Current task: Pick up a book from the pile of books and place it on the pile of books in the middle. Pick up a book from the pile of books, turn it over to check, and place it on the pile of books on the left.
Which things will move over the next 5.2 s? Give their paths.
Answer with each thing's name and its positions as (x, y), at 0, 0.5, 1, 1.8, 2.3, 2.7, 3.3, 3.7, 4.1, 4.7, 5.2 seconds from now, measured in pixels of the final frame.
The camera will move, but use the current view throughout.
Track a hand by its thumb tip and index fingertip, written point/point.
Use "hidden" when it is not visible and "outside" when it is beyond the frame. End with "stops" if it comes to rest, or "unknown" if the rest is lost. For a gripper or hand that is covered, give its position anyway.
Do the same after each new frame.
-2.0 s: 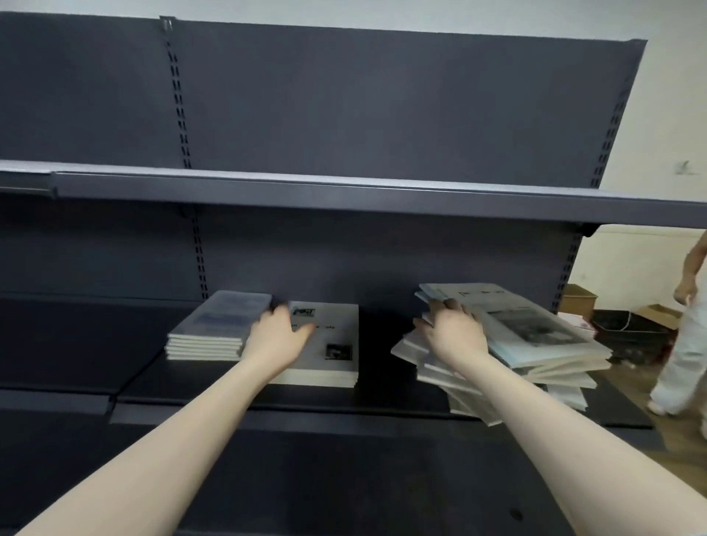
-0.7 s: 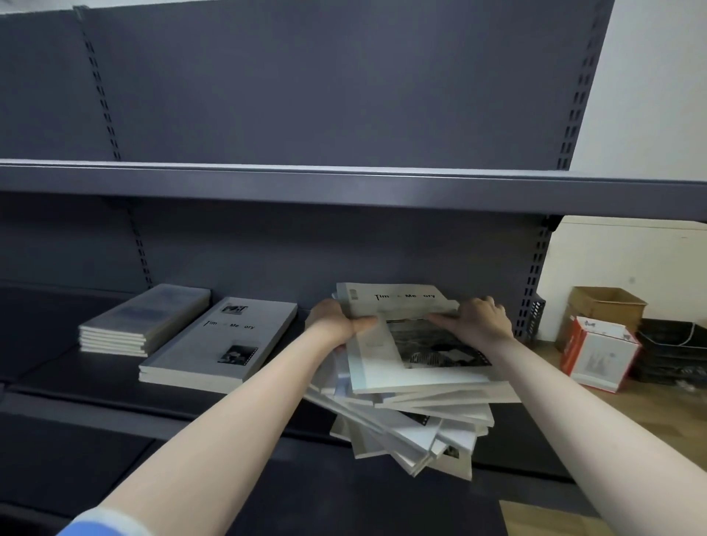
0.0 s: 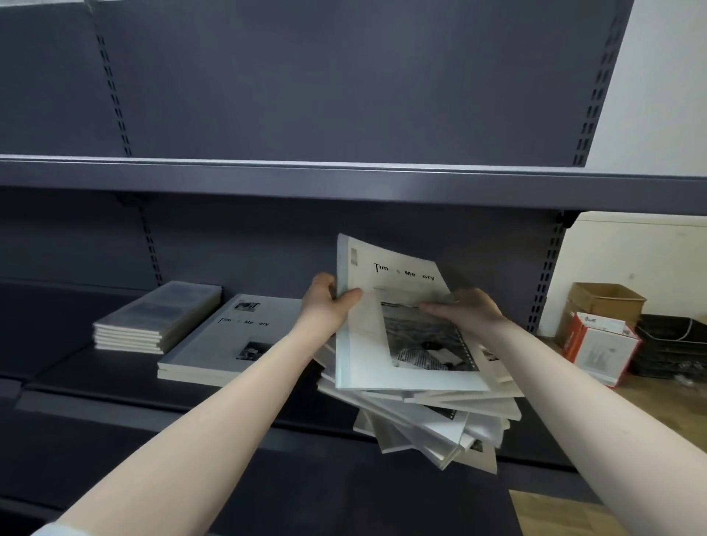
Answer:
white book with large landscape photo: (404, 320) (276, 299) (225, 319) (243, 347) (248, 337) (253, 334) (243, 328) (237, 334) stops
left hand: (360, 286)/(342, 288) (240, 271)/(227, 268) (193, 293)/(194, 294) (195, 327)/(200, 325) (196, 322)/(208, 319) (202, 316)/(213, 314) (215, 315)/(213, 306) (211, 315)/(207, 295) (216, 310)/(203, 281) (368, 309)/(335, 294) (416, 319)/(376, 333)
right hand: (413, 304)/(436, 315) (303, 286)/(331, 273) (253, 310)/(280, 298) (268, 338)/(290, 338) (277, 326)/(296, 332) (279, 322)/(299, 328) (271, 319)/(295, 322) (269, 319)/(299, 305) (293, 305)/(320, 287) (445, 316)/(471, 298) (458, 325)/(481, 326)

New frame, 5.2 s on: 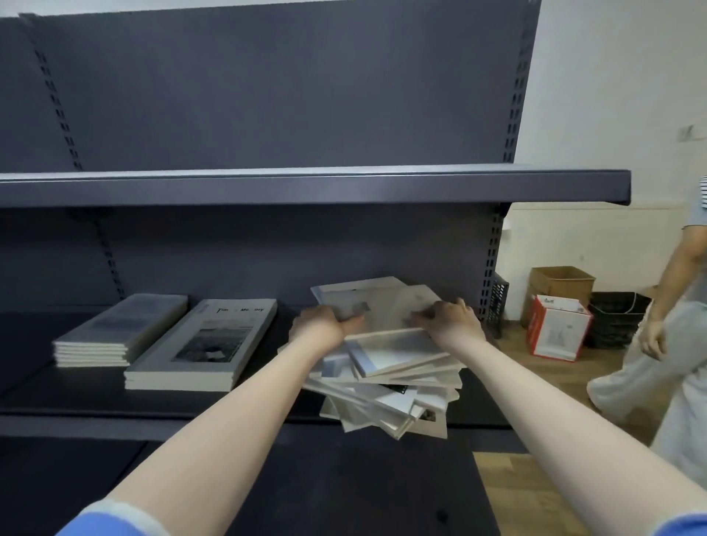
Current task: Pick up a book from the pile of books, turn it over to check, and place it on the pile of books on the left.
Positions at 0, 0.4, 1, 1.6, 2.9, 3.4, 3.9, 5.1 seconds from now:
small blue One Day notebook: (387, 308) (371, 308) (318, 306) (190, 299) (181, 279) (158, 305) (165, 303) (124, 326)
left hand: (370, 308)/(337, 325) (352, 320)/(335, 321) (284, 316)/(270, 310) (140, 304)/(135, 297) (124, 261)/(158, 291) (141, 305)/(155, 296) (124, 309)/(134, 279) (86, 323)/(92, 310)
right hand: (409, 311)/(431, 311) (393, 312)/(421, 313) (366, 304)/(396, 303) (232, 300)/(264, 293) (191, 279)/(194, 265) (161, 315)/(165, 305) (183, 302)/(204, 296) (139, 322)/(143, 330)

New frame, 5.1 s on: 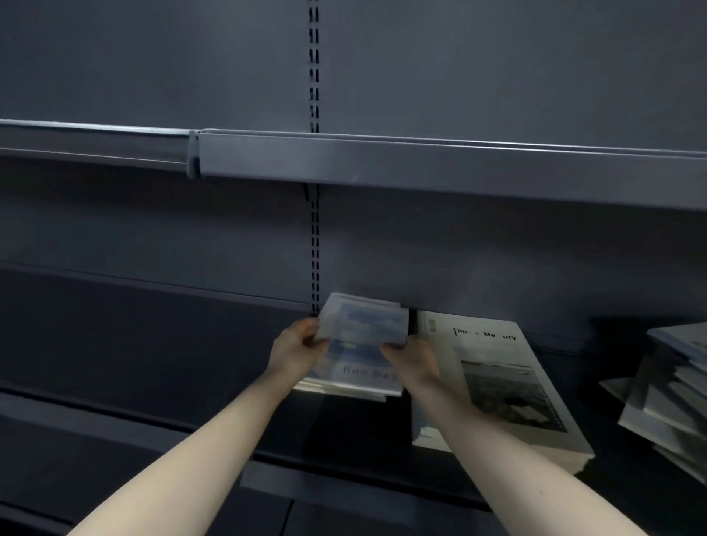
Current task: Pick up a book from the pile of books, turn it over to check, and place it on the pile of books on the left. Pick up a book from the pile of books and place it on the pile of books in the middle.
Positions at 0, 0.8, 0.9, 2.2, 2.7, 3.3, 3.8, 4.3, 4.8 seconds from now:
small blue One Day notebook: (360, 345) (357, 327) (357, 326) (349, 327) stops
white Time Memory book with blue spine: (687, 340) (687, 340) (687, 340) (687, 340) (687, 340) (657, 378) (667, 378) (689, 375) (674, 374)
left hand: (328, 339)/(323, 320) (321, 319)/(324, 309) (321, 319)/(324, 310) (442, 325)/(383, 291) (685, 352)/(590, 316) outside outside outside outside
right hand: (385, 344)/(389, 354) (388, 325)/(395, 333) (388, 326)/(395, 335) (543, 340)/(559, 305) outside outside outside outside outside

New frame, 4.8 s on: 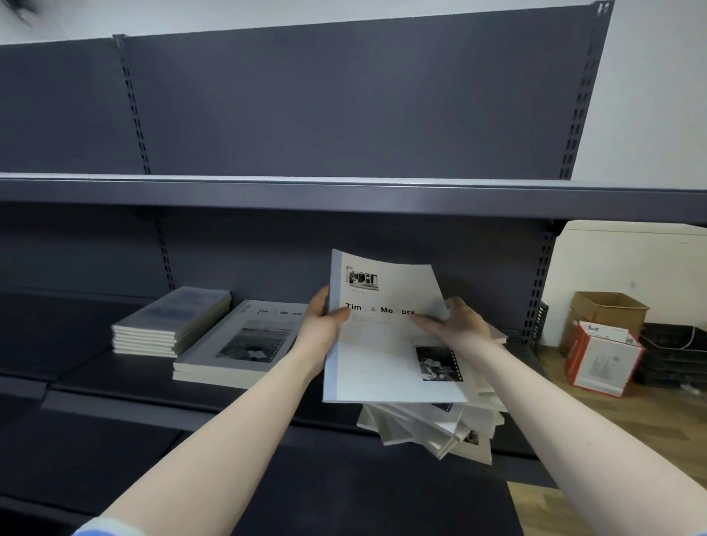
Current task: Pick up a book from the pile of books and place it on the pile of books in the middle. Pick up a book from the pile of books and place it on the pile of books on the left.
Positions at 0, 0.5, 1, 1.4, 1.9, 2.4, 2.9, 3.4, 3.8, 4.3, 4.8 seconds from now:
white Time Memory book with blue spine: (390, 329) (292, 318) (236, 334) (248, 345) (256, 341) (261, 337) (258, 335) (248, 330) stops
left hand: (347, 313)/(348, 287) (251, 302)/(256, 280) (203, 314)/(213, 297) (221, 326)/(226, 317) (228, 321)/(226, 320) (232, 317)/(230, 314) (227, 314)/(227, 318) (231, 321)/(227, 310) (248, 308)/(232, 290) (341, 312)/(315, 291) (406, 318)/(376, 290)
right hand: (410, 314)/(438, 308) (311, 300)/(340, 292) (252, 319)/(281, 314) (265, 330)/(291, 330) (279, 324)/(303, 333) (284, 319)/(308, 327) (283, 319)/(306, 327) (280, 324)/(302, 328) (301, 313)/(326, 298) (405, 312)/(426, 306) (481, 324)/(493, 331)

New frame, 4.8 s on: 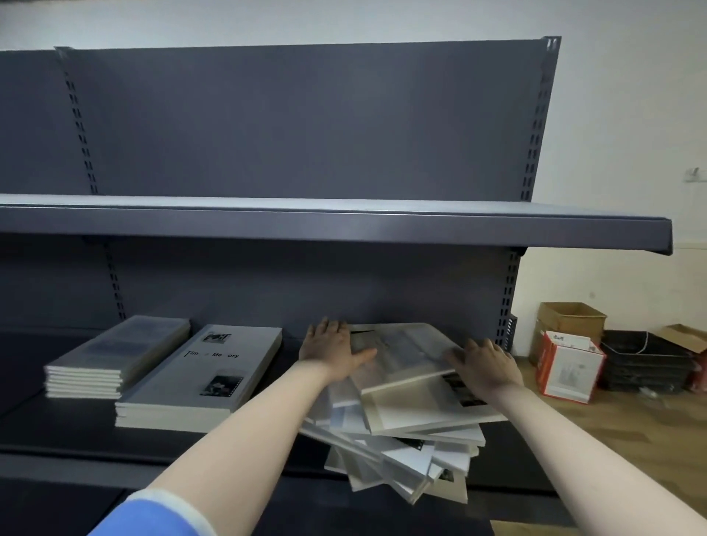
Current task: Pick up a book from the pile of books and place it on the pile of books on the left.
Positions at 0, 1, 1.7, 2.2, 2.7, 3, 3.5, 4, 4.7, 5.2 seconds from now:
small blue Moment notebook: (404, 354) (385, 341) (357, 335) (251, 333) (142, 337) (122, 345) (118, 351) (129, 343) (125, 340) (120, 340)
left hand: (375, 346)/(344, 316) (369, 347)/(335, 337) (340, 345)/(314, 341) (229, 342)/(219, 339) (115, 350)/(116, 343) (91, 355)/(84, 347) (88, 359)/(75, 356) (103, 347)/(93, 348) (102, 342)/(89, 338) (124, 339)/(107, 313)
right hand: (452, 348)/(464, 355) (414, 333)/(453, 336) (363, 335)/(387, 313) (258, 332)/(288, 305) (152, 336)/(184, 316) (134, 343)/(165, 325) (125, 349)/(157, 341) (139, 336)/(171, 338) (142, 326)/(172, 328) (188, 335)/(218, 318)

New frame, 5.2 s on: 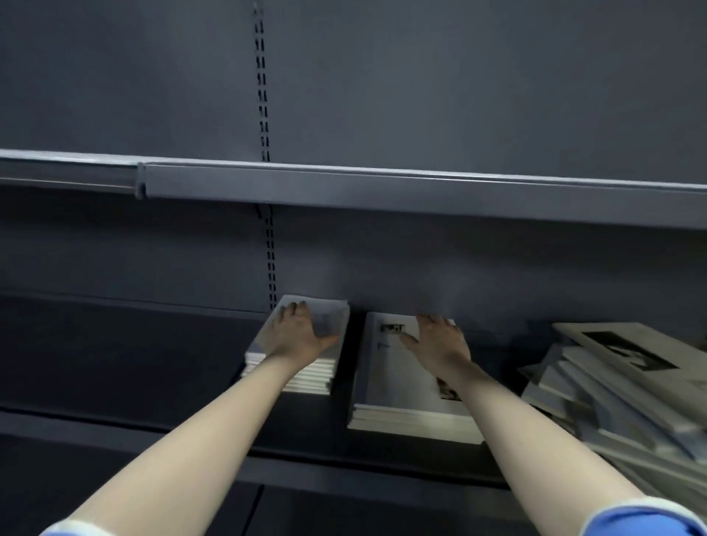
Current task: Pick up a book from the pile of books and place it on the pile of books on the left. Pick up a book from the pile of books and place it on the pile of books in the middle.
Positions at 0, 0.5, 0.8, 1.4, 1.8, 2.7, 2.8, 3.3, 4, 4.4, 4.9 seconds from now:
cream Time Memory book with tan spine: (652, 361) (652, 361) (652, 361) (634, 380) (644, 373) (570, 355) (540, 351) (416, 348) (414, 370) (412, 364) (410, 364)
left hand: (339, 330)/(302, 299) (511, 337)/(450, 304) (610, 358)/(535, 326) (676, 373)/(577, 346) (693, 369)/(596, 360) (584, 346)/(543, 325) (547, 342)/(507, 317) (392, 335)/(382, 320) (389, 346)/(375, 336) (381, 339)/(376, 338) (381, 338)/(378, 335)
right hand: (400, 329)/(418, 309) (569, 338)/(571, 312) (663, 355)/(665, 347) outside outside (638, 344)/(664, 332) (603, 340)/(628, 328) (443, 339)/(473, 325) (438, 359)/(468, 362) (437, 348)/(457, 352) (439, 347)/(467, 344)

